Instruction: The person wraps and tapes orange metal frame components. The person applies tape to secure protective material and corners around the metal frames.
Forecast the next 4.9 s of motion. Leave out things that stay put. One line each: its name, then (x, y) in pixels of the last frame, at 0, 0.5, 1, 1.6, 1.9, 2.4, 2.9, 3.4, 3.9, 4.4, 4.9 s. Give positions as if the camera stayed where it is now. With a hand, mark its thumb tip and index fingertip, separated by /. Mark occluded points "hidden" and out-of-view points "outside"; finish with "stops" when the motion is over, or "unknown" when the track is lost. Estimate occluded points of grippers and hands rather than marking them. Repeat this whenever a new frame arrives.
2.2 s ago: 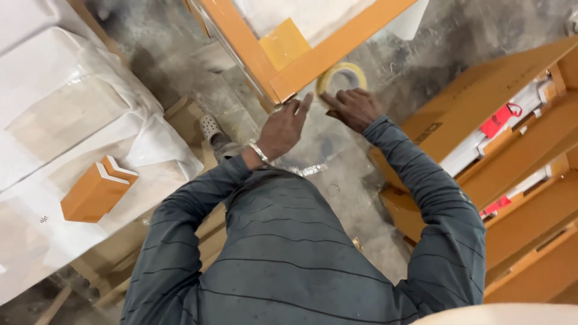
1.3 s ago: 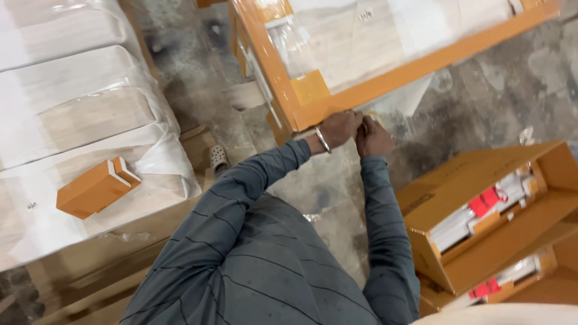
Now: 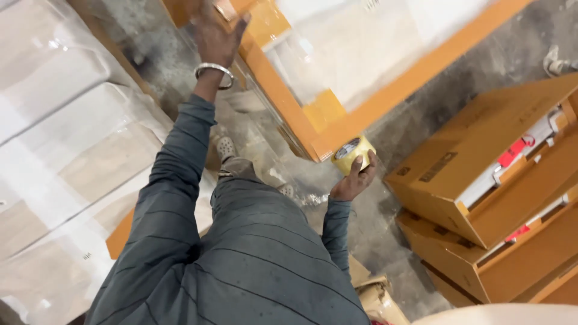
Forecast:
roll of clear yellowish tape: (353, 154) (391, 123) outside outside outside outside stops
left hand: (253, 16)/outside outside outside outside outside outside outside unknown
right hand: (362, 157)/(370, 151) (387, 113)/(404, 123) outside outside outside outside outside outside outside outside outside

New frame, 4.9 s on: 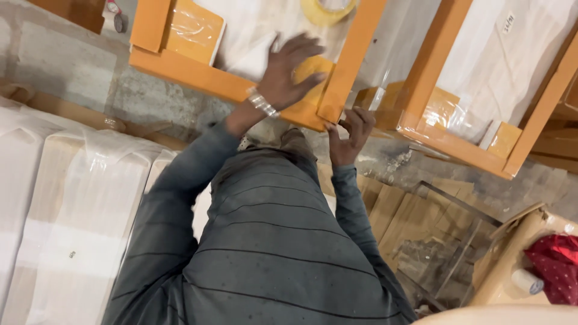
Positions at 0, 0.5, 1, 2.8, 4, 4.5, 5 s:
roll of clear yellowish tape: (328, 9) (328, 9) (328, 9) (145, 44) (159, 49) (162, 53) (357, 133)
short orange angled edge protector: (226, 87) (233, 84) (230, 86) (256, 94) stops
left hand: (320, 74)/(314, 45) (175, 71)/(128, 30) (155, 61)/(134, 36) (35, 46)/(47, 56) (150, 41)/(116, 46) (162, 44)/(176, 42) (156, 51)/(134, 50)
right hand: (325, 120)/(344, 109) (315, 124)/(345, 107) (315, 125)/(332, 122) (137, 31)/(154, 33) (147, 25)/(151, 26) (156, 36)/(162, 39) (345, 131)/(357, 121)

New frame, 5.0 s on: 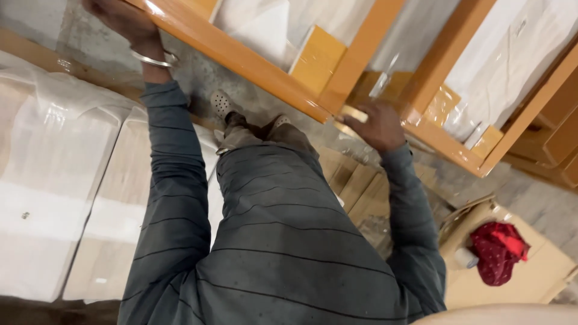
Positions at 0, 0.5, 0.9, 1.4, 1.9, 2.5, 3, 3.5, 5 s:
roll of clear yellowish tape: (352, 122) (336, 102) (337, 97) (343, 113) (313, 100) hidden hidden (338, 155) (191, 84)
left hand: outside (161, 13)/(129, 2) (260, 69)/(240, 55) (374, 149)/(359, 105) (317, 113)/(323, 93) (320, 102)/(318, 99) (324, 104)/(322, 99) (316, 107)/(328, 87) outside
right hand: (340, 118)/(352, 108) (333, 103)/(339, 96) (333, 106)/(336, 103) (347, 112)/(343, 105) (310, 112)/(316, 88) (293, 93)/(294, 84) (312, 107)/(315, 103) (341, 150)/(339, 145) (192, 123)/(157, 112)

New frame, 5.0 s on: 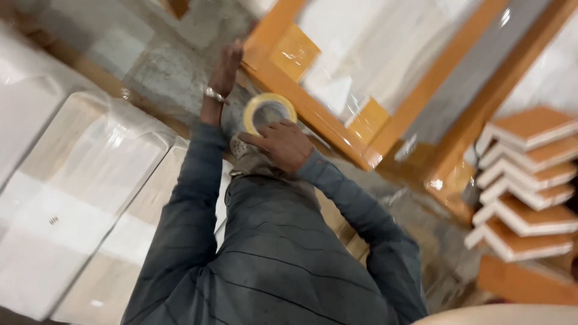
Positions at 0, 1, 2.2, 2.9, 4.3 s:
roll of clear yellowish tape: (269, 116) (409, 152) (426, 142) (443, 134) (426, 240)
left hand: (232, 46)/(243, 38) (260, 84)/(237, 73) (395, 180)/(398, 166) (403, 144)/(413, 121) (377, 191)/(365, 181)
right hand: (262, 146)/(241, 132) (374, 168)/(375, 161) (409, 154)/(399, 142) (410, 137)/(422, 118) (413, 239)/(412, 235)

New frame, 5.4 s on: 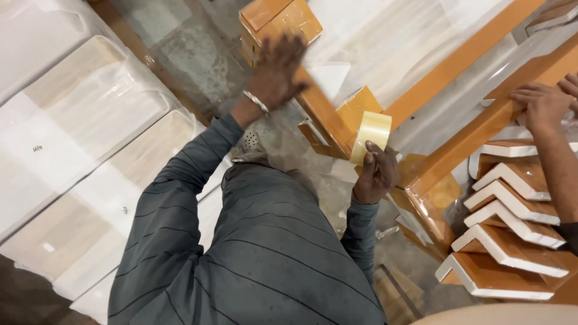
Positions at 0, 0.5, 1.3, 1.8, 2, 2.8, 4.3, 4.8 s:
roll of clear yellowish tape: (371, 138) (326, 102) outside outside outside outside stops
left hand: (313, 89)/(307, 47) (277, 6)/outside (261, 12)/outside outside outside outside outside outside
right hand: (369, 151)/(370, 143) (333, 106)/(332, 102) outside outside outside outside outside outside

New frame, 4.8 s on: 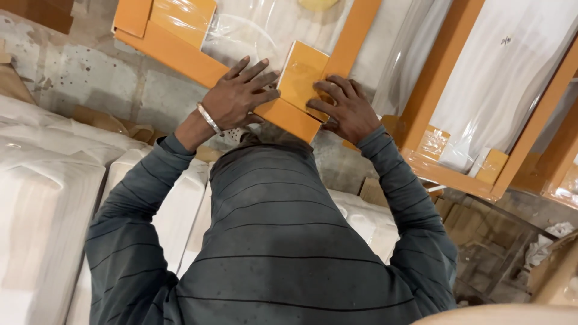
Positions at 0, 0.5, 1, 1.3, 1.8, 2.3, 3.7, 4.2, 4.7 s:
roll of clear yellowish tape: (318, 4) (318, 4) (318, 4) (318, 4) outside (199, 29) (241, 72) (332, 113) (325, 107)
short orange angled edge protector: (212, 76) (218, 67) (223, 76) (227, 73) (231, 70) stops
left hand: (259, 128)/(278, 94) (272, 111)/(282, 76) (105, 26)/(118, 11) (94, 14)/(126, 15) (89, 9)/(105, 18) (182, 12)/(172, 3) (135, 36)/(144, 41) unknown
right hand: (321, 132)/(309, 101) (309, 134)/(314, 97) (298, 119)/(343, 83) (305, 121)/(346, 86) (310, 8)/outside (210, 44)/(209, 33) (242, 67)/(254, 63) (325, 100)/(334, 105) (332, 99)/(332, 103)

